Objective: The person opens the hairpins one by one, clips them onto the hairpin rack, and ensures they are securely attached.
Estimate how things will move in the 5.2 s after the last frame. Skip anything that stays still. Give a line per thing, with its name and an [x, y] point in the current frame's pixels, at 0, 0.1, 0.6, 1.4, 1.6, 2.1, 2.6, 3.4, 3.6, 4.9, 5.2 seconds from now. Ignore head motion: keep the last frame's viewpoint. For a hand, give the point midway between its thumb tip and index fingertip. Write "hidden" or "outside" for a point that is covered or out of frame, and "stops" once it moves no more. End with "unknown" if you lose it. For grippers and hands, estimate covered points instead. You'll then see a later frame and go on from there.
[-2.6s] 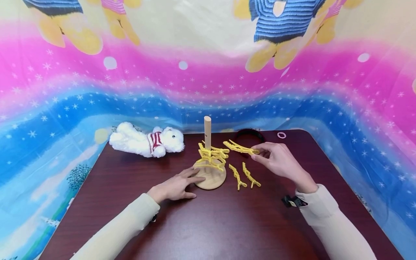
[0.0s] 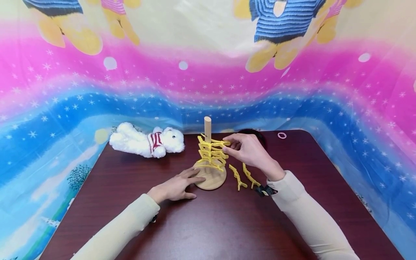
yellow hair clip: [250, 176] [250, 176] [250, 176] [250, 176] [250, 176] [250, 176] [248, 175] [250, 174] [249, 173] [252, 153] [249, 147]
right hand: [225, 146] [225, 147] [227, 147] [244, 157] [248, 162] [255, 175] [254, 183] [259, 184] [260, 184] [264, 159] [262, 152]

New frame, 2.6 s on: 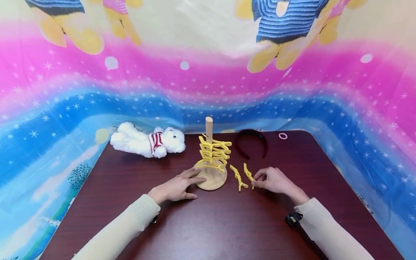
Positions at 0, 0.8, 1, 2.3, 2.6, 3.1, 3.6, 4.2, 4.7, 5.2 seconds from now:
yellow hair clip: [250, 176] [251, 174] [251, 174] [253, 154] [251, 147] [246, 142] [235, 141] [220, 140] [212, 139] [212, 138]
right hand: [256, 183] [260, 185] [261, 184] [266, 159] [263, 153] [260, 148] [250, 145] [235, 142] [227, 142] [226, 141]

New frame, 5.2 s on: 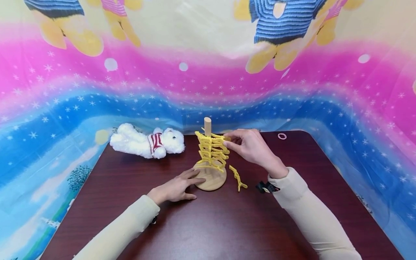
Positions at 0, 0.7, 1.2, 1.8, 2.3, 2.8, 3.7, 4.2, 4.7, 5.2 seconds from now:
right hand: [225, 142] [225, 140] [230, 141] [240, 151] [243, 163] [243, 176] [242, 187] [244, 186] [245, 187] [250, 180]

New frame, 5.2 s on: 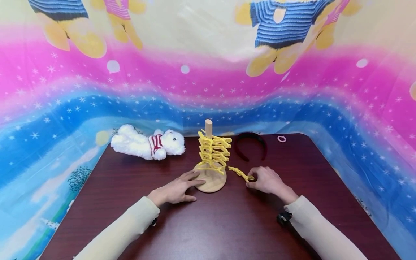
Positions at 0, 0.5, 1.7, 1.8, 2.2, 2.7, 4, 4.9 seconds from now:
yellow hair clip: [240, 173] [246, 162] [244, 133] [243, 133] [235, 132] [223, 133] [211, 131] [213, 132]
right hand: [250, 182] [256, 167] [258, 142] [257, 142] [250, 140] [237, 139] [225, 136] [227, 136]

